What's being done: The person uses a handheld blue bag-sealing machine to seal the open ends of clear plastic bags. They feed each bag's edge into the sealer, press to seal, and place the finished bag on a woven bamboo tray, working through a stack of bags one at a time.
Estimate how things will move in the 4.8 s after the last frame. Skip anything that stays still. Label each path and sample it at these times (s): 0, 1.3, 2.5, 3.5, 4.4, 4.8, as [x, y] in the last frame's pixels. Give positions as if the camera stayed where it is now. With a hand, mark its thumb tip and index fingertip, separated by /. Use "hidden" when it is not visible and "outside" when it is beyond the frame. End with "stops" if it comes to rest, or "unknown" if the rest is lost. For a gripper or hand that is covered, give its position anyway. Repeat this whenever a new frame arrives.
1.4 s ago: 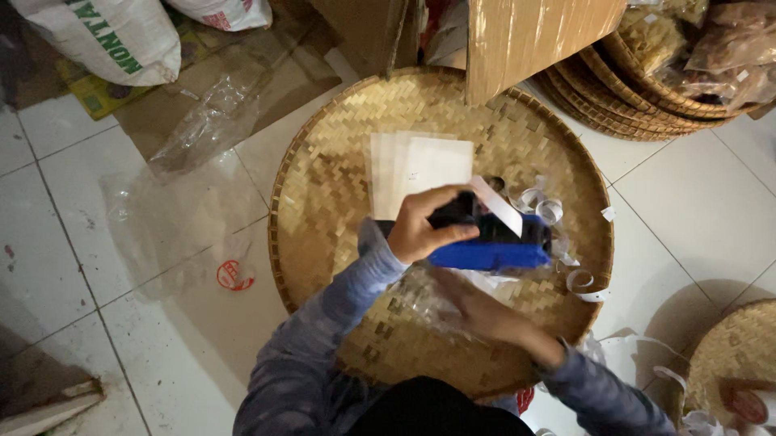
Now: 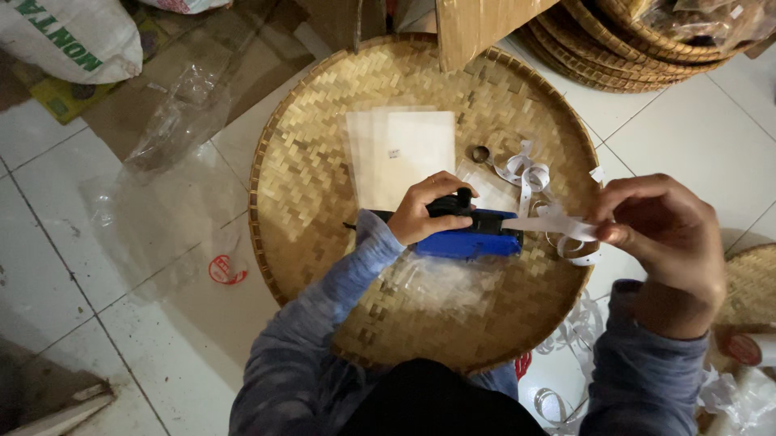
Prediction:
white label paper strip: [555, 225] [497, 216] [483, 205] [482, 205] hidden hidden
left hand: [466, 223]/[472, 196] [474, 230]/[479, 199] [473, 214]/[474, 189] [473, 214]/[474, 183] [465, 212]/[469, 178] [461, 209]/[464, 175]
right hand: [606, 233]/[606, 198] [492, 227]/[498, 216] [500, 214]/[494, 206] [496, 217]/[489, 211] [506, 210]/[497, 203] [497, 209]/[492, 202]

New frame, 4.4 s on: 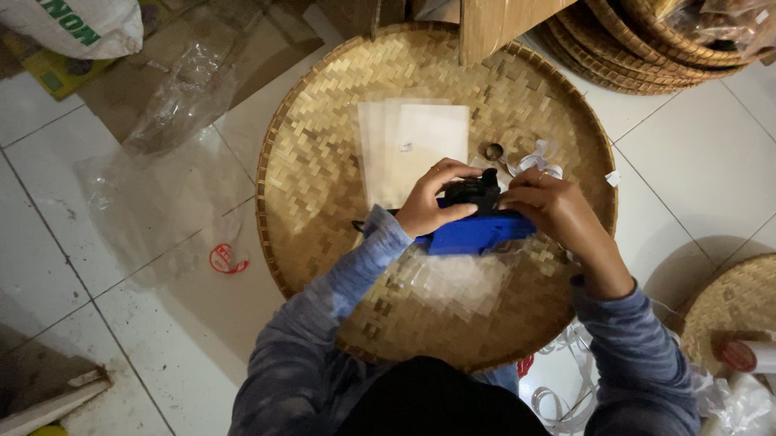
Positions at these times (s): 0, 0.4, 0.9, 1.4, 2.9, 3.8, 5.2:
blue and black handheld labeling machine: [468, 225] [462, 229] [451, 243] [452, 212] [446, 135] [445, 135] [453, 156]
left hand: [471, 210]/[477, 175] [467, 207]/[472, 173] [446, 220]/[447, 197] [469, 183]/[472, 166] [433, 131]/[441, 117] [427, 123]/[434, 104] [442, 138]/[447, 120]
right hand: [513, 210]/[505, 202] [504, 208]/[499, 201] [498, 255]/[489, 243] [505, 214]/[512, 210] [475, 166]/[475, 157] [494, 146]/[493, 139] [488, 167]/[477, 157]

